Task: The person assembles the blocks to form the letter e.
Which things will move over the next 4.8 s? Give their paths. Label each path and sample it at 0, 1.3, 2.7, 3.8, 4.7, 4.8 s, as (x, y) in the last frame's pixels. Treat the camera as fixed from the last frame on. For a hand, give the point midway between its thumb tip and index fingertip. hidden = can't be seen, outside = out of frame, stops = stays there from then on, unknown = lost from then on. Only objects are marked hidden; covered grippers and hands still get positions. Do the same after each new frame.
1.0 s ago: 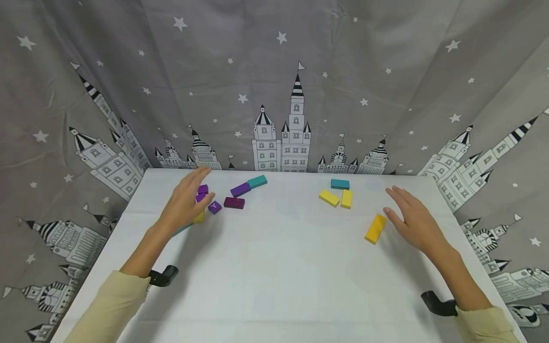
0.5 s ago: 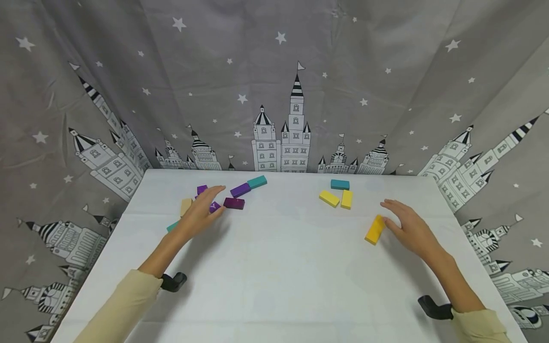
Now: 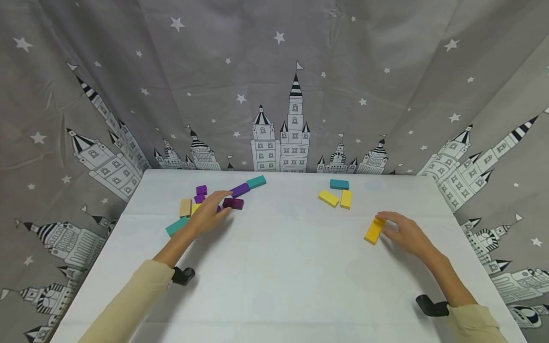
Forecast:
dark magenta rectangular block: (234, 203) (235, 203) (265, 205) (281, 211) stops
long orange block: (375, 230) (373, 229) (373, 229) (373, 229) (359, 231) (356, 230)
left hand: (222, 200) (225, 201) (255, 204) (272, 210) stops
right hand: (369, 222) (363, 226) (363, 227) (362, 227) (347, 231) (344, 230)

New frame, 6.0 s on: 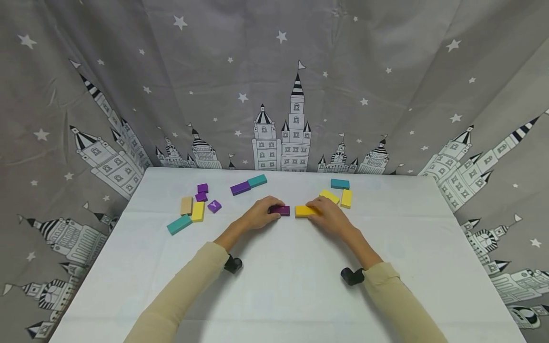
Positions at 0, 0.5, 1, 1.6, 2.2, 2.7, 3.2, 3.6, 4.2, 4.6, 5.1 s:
right hand: (297, 210) (292, 211) (289, 210) (289, 210) (289, 211) (289, 210) (289, 210) (299, 205) (323, 199) (322, 200) (319, 202)

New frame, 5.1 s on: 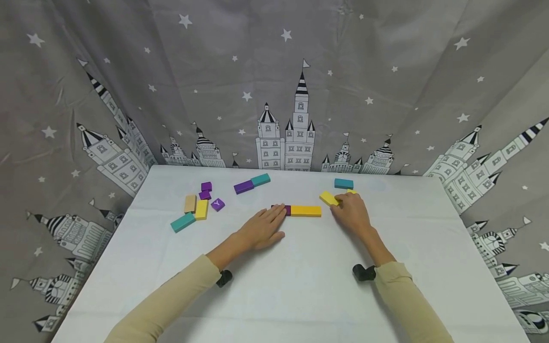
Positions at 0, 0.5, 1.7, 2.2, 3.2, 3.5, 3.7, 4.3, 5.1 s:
yellow rectangular block: (329, 199) (323, 199) (319, 197) stops
right hand: (322, 201) (316, 201) (311, 200) (310, 200) (310, 201) (310, 201) stops

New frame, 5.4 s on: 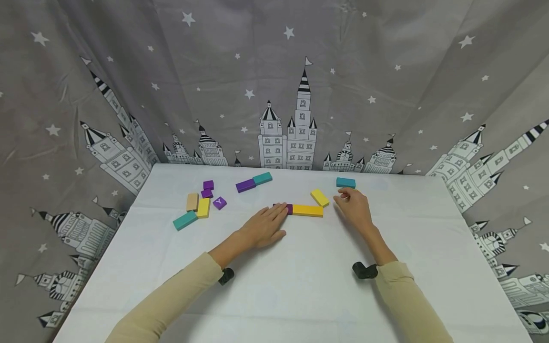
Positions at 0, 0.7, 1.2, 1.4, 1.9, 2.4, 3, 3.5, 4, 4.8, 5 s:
yellow rectangular block: (353, 196) (352, 196) (352, 196) (350, 196) (348, 198) (335, 190) (319, 183) (313, 180) (310, 179) (306, 182) (307, 183)
right hand: (326, 194) (342, 196) (342, 199) (342, 200) (341, 200) (328, 192) (312, 185) (305, 182) (303, 181) stops

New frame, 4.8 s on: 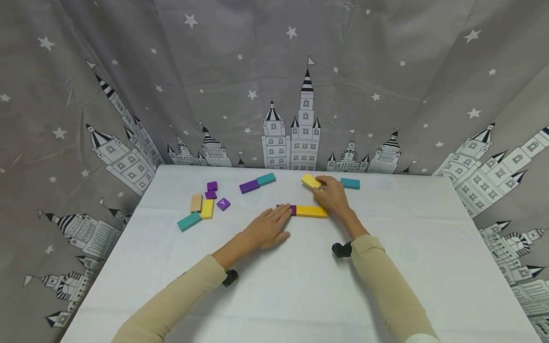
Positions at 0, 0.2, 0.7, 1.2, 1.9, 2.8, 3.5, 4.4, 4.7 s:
right hand: (305, 184) (305, 184) (304, 183) (303, 186) (304, 187) (304, 188) (303, 188) (332, 177) (345, 180)

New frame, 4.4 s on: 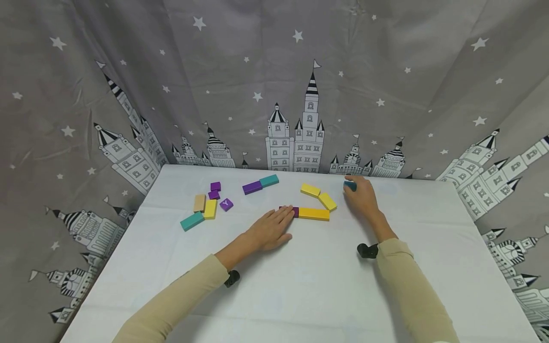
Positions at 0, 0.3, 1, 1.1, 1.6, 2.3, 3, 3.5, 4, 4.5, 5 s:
teal blue rectangular block: (351, 186) (353, 187) (352, 189) (353, 189) (336, 181) (305, 180) (291, 183) (291, 185) stops
right hand: (335, 182) (347, 185) (348, 189) (347, 189) (331, 182) (301, 180) (286, 182) stops

